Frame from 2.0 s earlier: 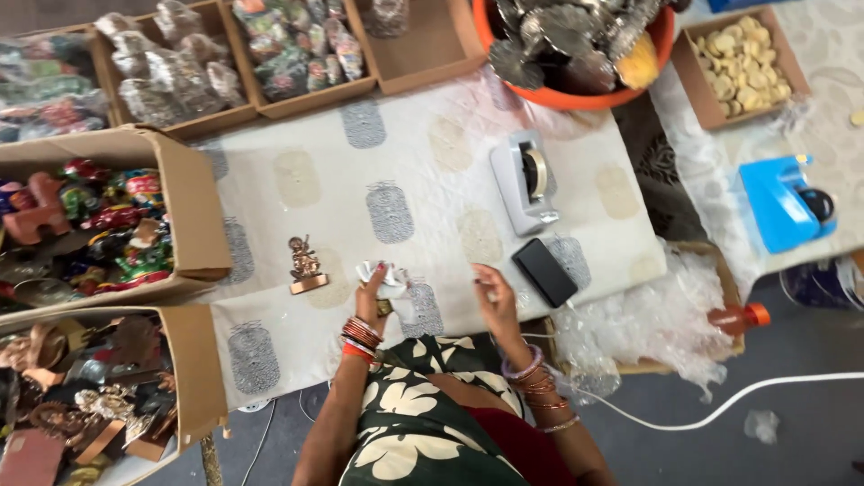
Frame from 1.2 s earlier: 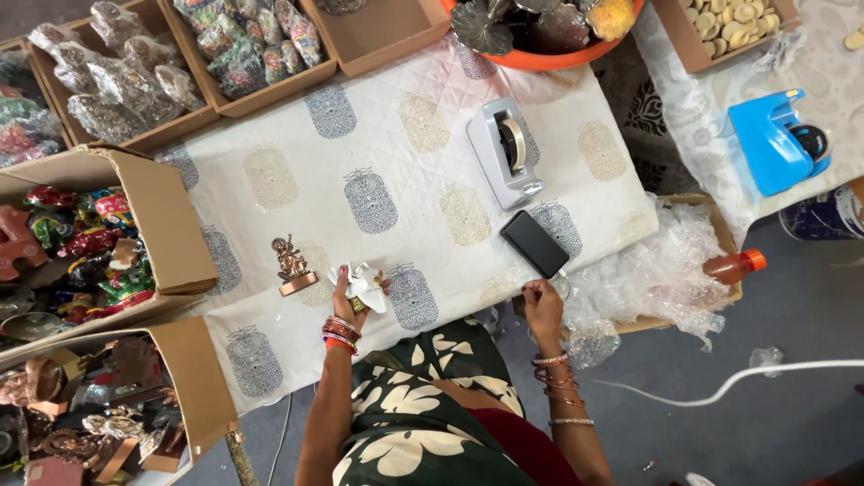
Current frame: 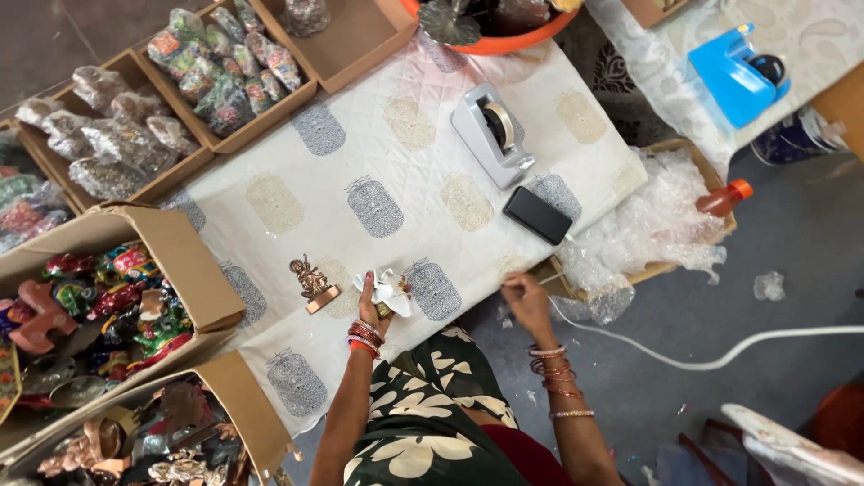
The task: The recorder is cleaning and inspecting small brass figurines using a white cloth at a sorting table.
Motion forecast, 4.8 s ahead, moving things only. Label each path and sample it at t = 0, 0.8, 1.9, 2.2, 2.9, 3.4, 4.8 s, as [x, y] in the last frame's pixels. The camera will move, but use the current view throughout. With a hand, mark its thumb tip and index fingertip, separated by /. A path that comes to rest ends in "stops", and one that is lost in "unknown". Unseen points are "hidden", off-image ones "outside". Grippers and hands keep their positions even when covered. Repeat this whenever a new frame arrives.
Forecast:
small gold brass figurine: [390, 300] [395, 299] [393, 304] [401, 300] [345, 273] [337, 263] hidden
white cloth: [387, 292] [393, 291] [393, 287] [402, 282] [346, 276] [345, 270] [373, 297]
left hand: [369, 274]/[389, 273] [376, 270]/[396, 269] [385, 277]/[400, 274] [394, 277]/[402, 272] [324, 269]/[353, 250] [313, 261]/[338, 234] [367, 286]/[382, 282]
right hand: [505, 287]/[507, 285] [549, 369]/[557, 359] [543, 318]/[538, 322] [436, 300]/[426, 270] [368, 303]/[351, 275] [367, 296]/[343, 276] [377, 322]/[381, 277]

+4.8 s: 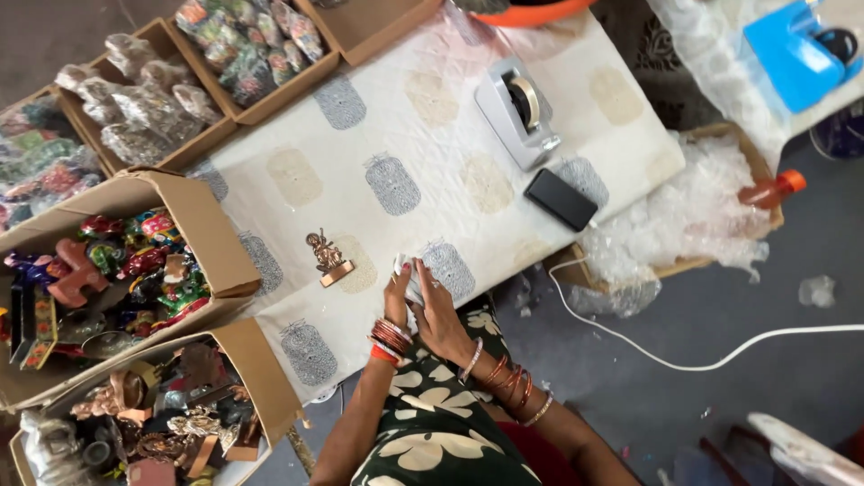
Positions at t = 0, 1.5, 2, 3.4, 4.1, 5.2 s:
white cloth: [412, 281] [400, 288] [402, 295] [407, 296] [404, 299] [407, 292]
left hand: [404, 270]/[419, 266] [392, 269]/[416, 274] [391, 270]/[416, 279] stops
right hand: [414, 306]/[421, 261] [399, 329]/[403, 292] [497, 357]/[494, 343] [557, 398]/[565, 394] [561, 392]/[568, 386] [539, 413]/[547, 407]

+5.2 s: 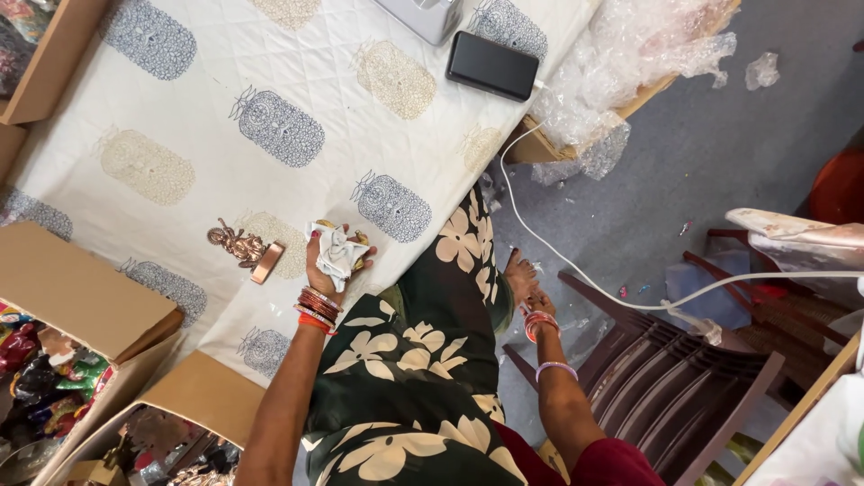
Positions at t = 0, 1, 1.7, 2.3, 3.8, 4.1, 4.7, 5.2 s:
small gold brass figurine: [350, 250] [352, 243] [230, 248] [176, 242] [205, 239] [215, 231] [234, 217] [227, 223]
white cloth: [336, 252] [341, 242] [209, 291] [168, 274] [191, 267] [173, 258] [206, 278] [217, 276]
left hand: [309, 234]/[348, 228] [312, 225]/[346, 215] [206, 253]/[228, 220] [159, 264]/[189, 224] [155, 270]/[192, 225] [247, 221]/[270, 205] [215, 236]/[246, 212] [214, 235]/[230, 210]
right hand: [529, 294]/[535, 285] [446, 250]/[441, 236] [247, 287]/[194, 279] [215, 276]/[163, 277] [228, 261]/[188, 269] [198, 261]/[161, 267] [217, 268]/[180, 281] [223, 261]/[189, 269]

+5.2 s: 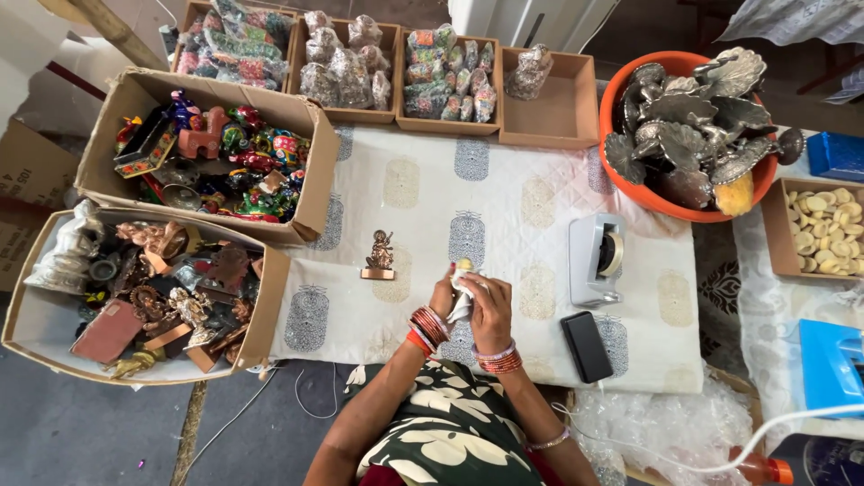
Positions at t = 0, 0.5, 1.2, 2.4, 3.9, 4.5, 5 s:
small gold brass figurine: [463, 271] [454, 279] [456, 265] [448, 269] [455, 279] [443, 275] [452, 283]
white cloth: [462, 294] [473, 294] [457, 297] [450, 299] [467, 285] [463, 330] [468, 282]
left hand: [452, 268]/[471, 269] [442, 266]/[468, 266] [440, 257]/[456, 263] [432, 256]/[462, 259] [441, 262]/[460, 273] [416, 256]/[448, 261] [434, 261]/[462, 267]
right hand: [470, 292]/[464, 279] [468, 294]/[471, 279] [455, 302]/[454, 291] [462, 307]/[455, 296] [474, 282]/[473, 271] [477, 320]/[470, 315] [479, 280]/[474, 263]

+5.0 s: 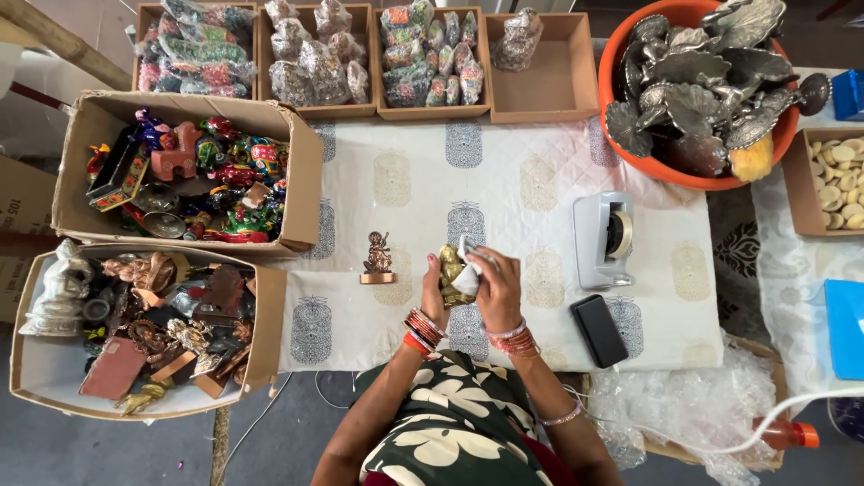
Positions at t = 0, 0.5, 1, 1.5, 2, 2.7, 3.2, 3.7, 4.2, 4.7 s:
small gold brass figurine: [452, 275] [448, 267] [444, 264] [450, 264] [456, 259] [476, 271] [463, 254] [470, 257] [462, 257] [472, 271]
white cloth: [467, 274] [464, 282] [467, 275] [474, 292] [461, 280] [476, 267] [471, 279] [480, 283] [469, 278] [472, 257]
left hand: [432, 255]/[461, 258] [425, 254]/[454, 256] [419, 252]/[450, 255] [429, 246]/[457, 249] [434, 249]/[468, 264] [448, 251]/[484, 266] [436, 242]/[473, 261] [441, 243]/[479, 261] [439, 247]/[478, 261] [455, 254]/[492, 258]
right hand: [479, 271]/[472, 255] [479, 282]/[470, 266] [478, 294]/[468, 278] [482, 300]/[469, 285] [477, 290]/[459, 287] [482, 288]/[474, 273] [480, 295]/[469, 281] [484, 285]/[477, 274] [479, 287]/[472, 275] [473, 276]/[473, 262]

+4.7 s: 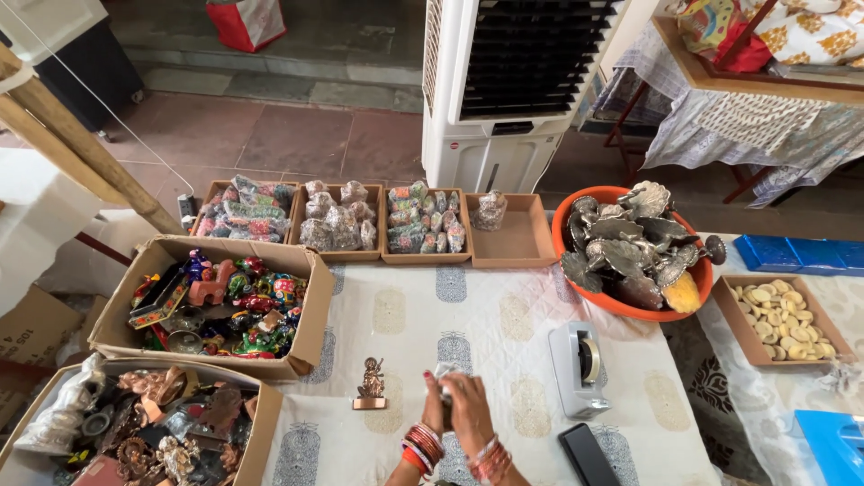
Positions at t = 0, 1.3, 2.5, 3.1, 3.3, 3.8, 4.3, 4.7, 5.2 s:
white cloth: [444, 374] [450, 394] [464, 392] [468, 394] [449, 401] [445, 400] [439, 397] [458, 393] [461, 391]
left hand: [428, 374]/[463, 381] [420, 365]/[437, 367] [442, 379]/[454, 381] [444, 378]/[450, 377] [431, 380]/[440, 377] unknown
right hand: [445, 394]/[445, 378] [455, 406]/[448, 398] [472, 401]/[464, 385] [482, 400]/[479, 383] [463, 413]/[458, 402] [458, 415]/[452, 406] [447, 413]/[442, 410] [468, 402]/[468, 391] [469, 397]/[468, 388]

